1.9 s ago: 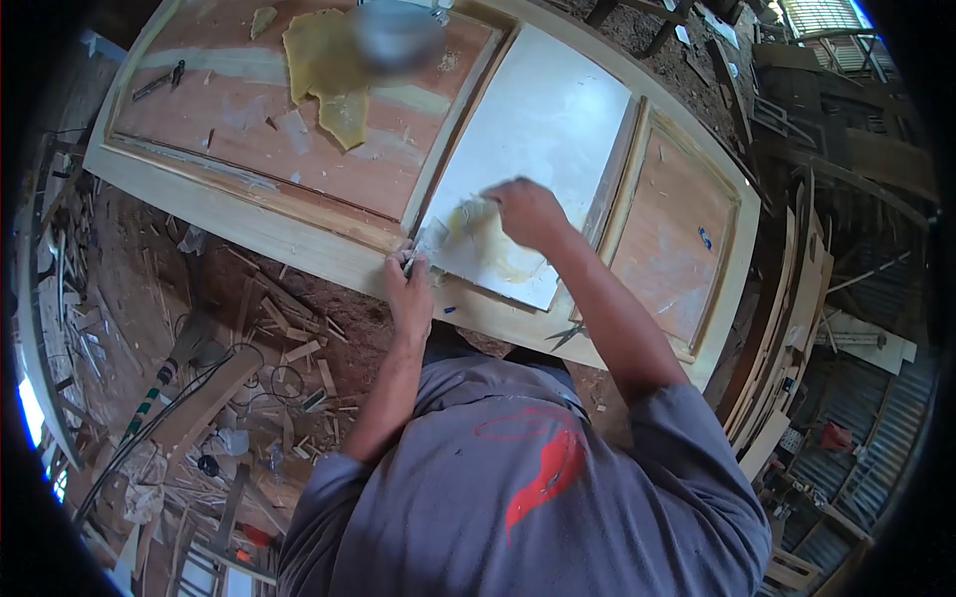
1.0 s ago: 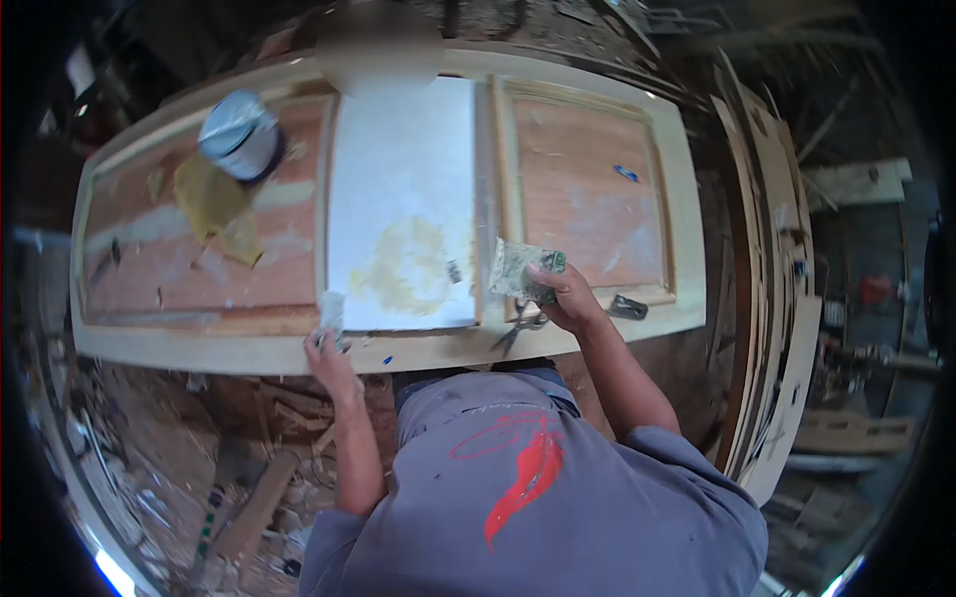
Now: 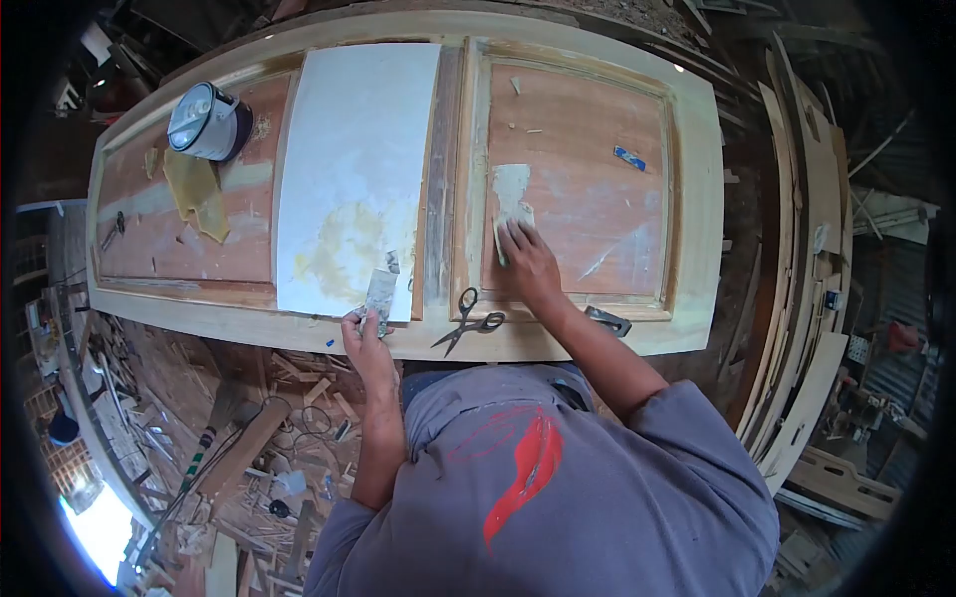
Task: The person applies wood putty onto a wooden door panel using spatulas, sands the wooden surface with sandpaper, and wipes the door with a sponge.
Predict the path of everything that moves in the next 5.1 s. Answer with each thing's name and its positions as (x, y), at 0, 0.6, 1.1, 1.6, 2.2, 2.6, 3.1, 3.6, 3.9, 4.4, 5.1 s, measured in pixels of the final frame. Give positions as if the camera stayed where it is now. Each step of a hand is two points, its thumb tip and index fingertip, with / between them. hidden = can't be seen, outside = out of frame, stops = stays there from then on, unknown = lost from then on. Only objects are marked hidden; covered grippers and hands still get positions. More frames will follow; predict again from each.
narrow metal putty knife: (379, 298) (343, 305) (338, 304) (347, 292) (352, 300) (352, 287) (364, 278) (371, 281) (378, 266) (382, 277) (391, 262)
wide putty scraper with green grip: (505, 236) (504, 212) (505, 176) (491, 284) (528, 203) (537, 231) (518, 279) (557, 183) (549, 287) (563, 204) (638, 287)
left hand: (369, 311)/(368, 312) (335, 319)/(335, 318) (329, 317)/(328, 316) (336, 307)/(336, 305) (343, 315)/(342, 313) (342, 301)/(341, 302) (351, 292)/(351, 292) (356, 295)/(355, 295) (363, 282)/(362, 282) (370, 292)/(370, 294) (375, 271)/(374, 271)
right hand: (512, 254)/(506, 227) (523, 226)/(506, 215) (522, 188)/(506, 174) (502, 298)/(491, 287) (544, 216)/(527, 202) (557, 242)/(537, 229) (539, 292)/(520, 279) (575, 195)/(556, 181) (560, 300)/(546, 289) (578, 220)/(563, 209) (631, 306)/(640, 279)

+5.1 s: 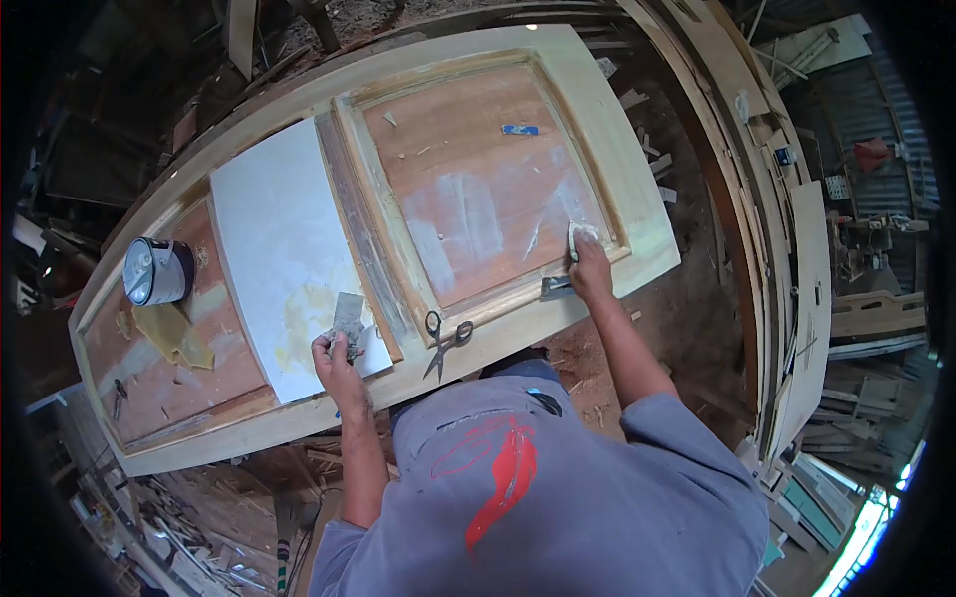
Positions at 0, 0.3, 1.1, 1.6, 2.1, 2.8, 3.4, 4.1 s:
narrow metal putty knife: (347, 321) (331, 323) (302, 309) (327, 288) (322, 313) (373, 303) (372, 321) (391, 379)
wide putty scraper with green grip: (580, 239) (593, 228) (539, 235) (471, 256) (572, 191) (559, 177) (557, 145) (439, 270)
left hand: (337, 334)/(337, 334) (323, 337)/(324, 336) (292, 323)/(294, 322) (314, 300)/(316, 302) (311, 327)/(311, 326) (364, 318)/(362, 319) (366, 338)/(365, 338) (392, 397)/(390, 395)
right hand: (583, 259)/(579, 231) (602, 234)/(599, 230) (533, 244)/(537, 233) (471, 267)/(475, 268) (573, 193)/(575, 197) (557, 187)/(556, 190) (552, 157)/(553, 159) (451, 276)/(453, 274)

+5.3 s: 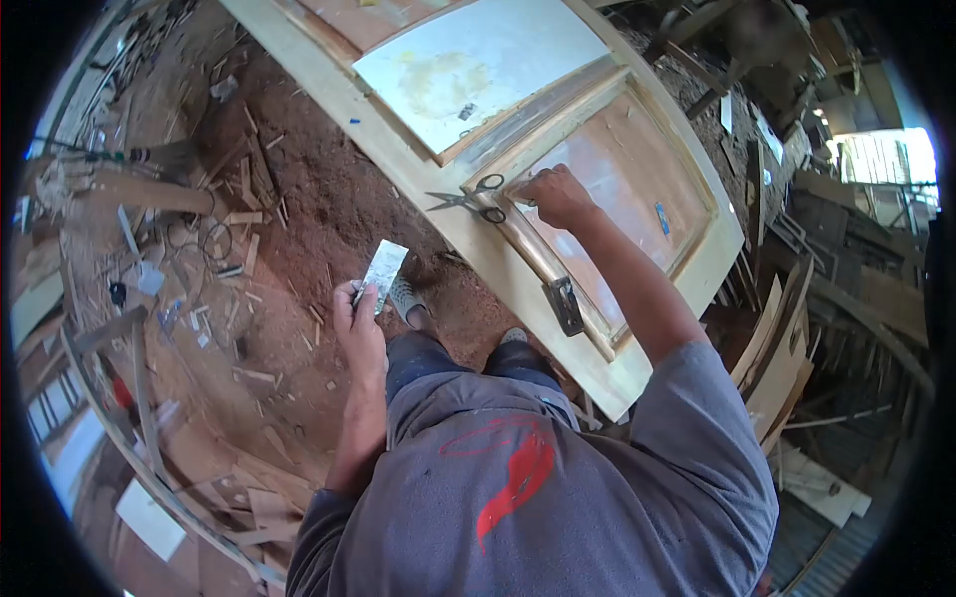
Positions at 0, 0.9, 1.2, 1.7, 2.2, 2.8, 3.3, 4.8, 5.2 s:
narrow metal putty knife: (381, 273) (488, 344) (475, 336) (484, 312) (472, 304) (523, 306) (536, 256) (487, 107) (484, 109)
wide putty scraper with green grip: (521, 190) (557, 211) (547, 212) (575, 244) (555, 241) (607, 275) (645, 224) (542, 186) (590, 147)
left hand: (367, 286)/(366, 287) (478, 359)/(476, 358) (467, 350)/(463, 349) (476, 324)/(473, 322) (464, 319)/(460, 318) (513, 317)/(508, 315) (526, 264)/(521, 264) (474, 104)/(472, 106) (471, 107)/(468, 108)
right hand: (545, 198)/(525, 199) (577, 219)/(568, 217) (573, 216)/(561, 216) (604, 248)/(579, 245) (584, 247)/(560, 245) (619, 282)/(614, 283) (658, 238)/(645, 222) (554, 200)/(549, 186) (592, 160)/(585, 150)

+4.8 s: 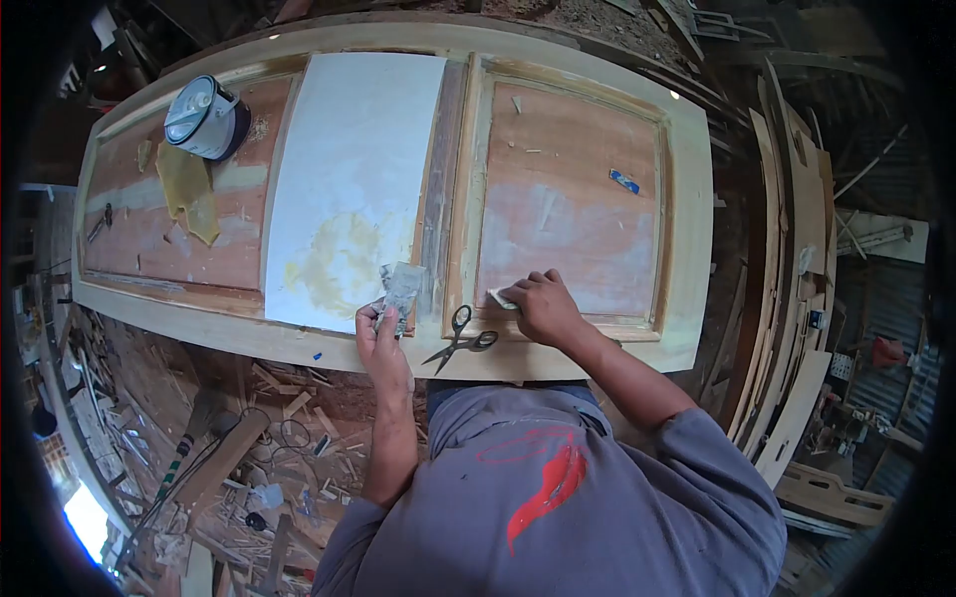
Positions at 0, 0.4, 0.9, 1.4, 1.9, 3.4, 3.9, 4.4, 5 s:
narrow metal putty knife: (400, 294) (400, 300) (401, 324) (422, 340) (453, 351) (394, 402) (387, 447) (318, 332) (380, 311)
wide putty scraper with green grip: (503, 297) (514, 214) (494, 287) (498, 320) (581, 283) (466, 372) (505, 417) (593, 145) (581, 147)
left hand: (389, 309)/(388, 306) (390, 316)/(387, 313) (391, 341)/(389, 338) (412, 354)/(409, 351) (451, 363)/(442, 360) (404, 409)/(384, 408) (388, 459)/(377, 457) (315, 347)/(303, 343) (375, 326)/(362, 320)
right hand: (524, 303)/(509, 291) (526, 229)/(512, 218) (509, 308)/(506, 303) (516, 327)/(509, 322) (584, 280)/(574, 276) (476, 372)/(465, 359) (520, 423)/(508, 399) (595, 155)/(596, 142) (596, 158)/(582, 143)

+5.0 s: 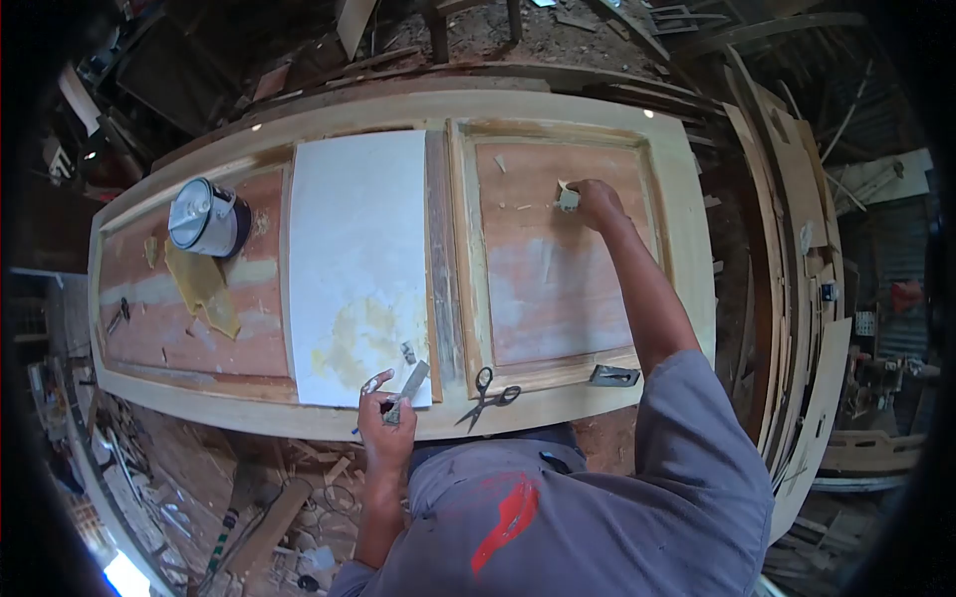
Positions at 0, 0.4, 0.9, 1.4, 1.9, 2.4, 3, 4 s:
narrow metal putty knife: (408, 390) (472, 397) (506, 389) (501, 381) (495, 380) (495, 360) (410, 352) (362, 334)
wide putty scraper with green grip: (568, 196) (589, 180) (602, 170) (628, 193) (629, 182) (529, 211) (550, 183) (562, 193)
left hand: (405, 404)/(393, 401) (471, 408)/(459, 406) (506, 399)/(494, 401) (501, 393)/(488, 395) (493, 393)/(480, 393) (493, 374)/(478, 372) (407, 364)/(394, 360) (359, 349)/(345, 343)
right hand: (583, 203)/(568, 190) (601, 192)/(589, 178) (614, 186)/(602, 174) (636, 200)/(623, 189) (634, 193)/(634, 192) (541, 223)/(539, 217) (555, 188)/(546, 178) (567, 194)/(559, 185)

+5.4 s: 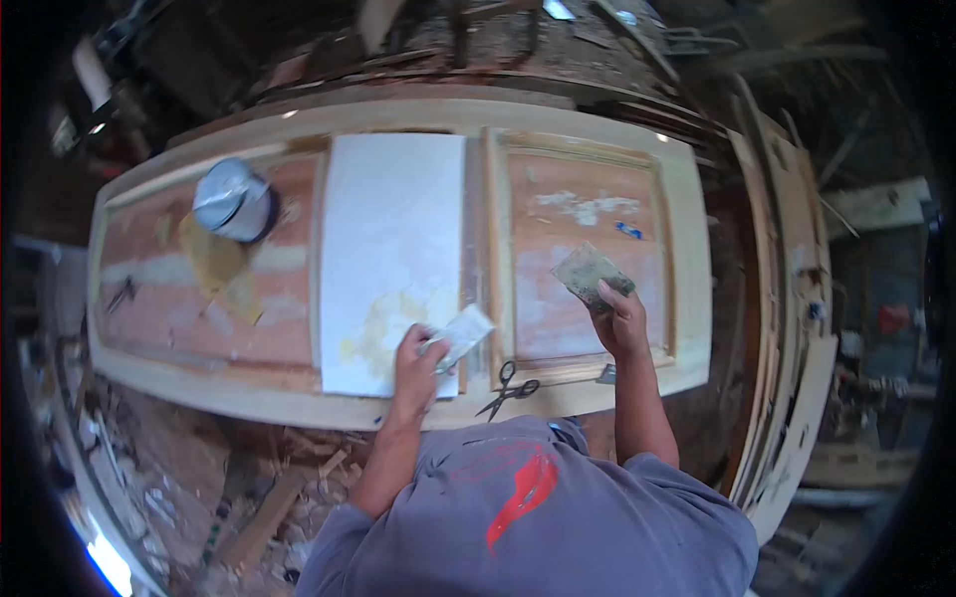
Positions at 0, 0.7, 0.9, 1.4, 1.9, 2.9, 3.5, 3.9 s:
narrow metal putty knife: (460, 336) (497, 443) (480, 489) (366, 549) (225, 561) (123, 465) (89, 368) (101, 351)
wide putty scraper with green grip: (592, 278) (560, 419) (543, 474) (410, 540) (251, 519) (149, 449) (107, 353) (91, 327)
left hand: (447, 342)/(440, 341) (493, 449)/(484, 452) (482, 498)/(473, 501) (358, 552)/(354, 551) (224, 565)/(221, 561) (118, 470)/(117, 459) (97, 374)/(83, 372) (103, 356)/(96, 349)
right hand: (604, 284)/(594, 264) (561, 425)/(548, 419) (546, 474)/(531, 483) (449, 527)/(398, 554) (254, 525)/(249, 511) (144, 448)/(148, 443) (105, 347)/(109, 342) (88, 322)/(93, 316)

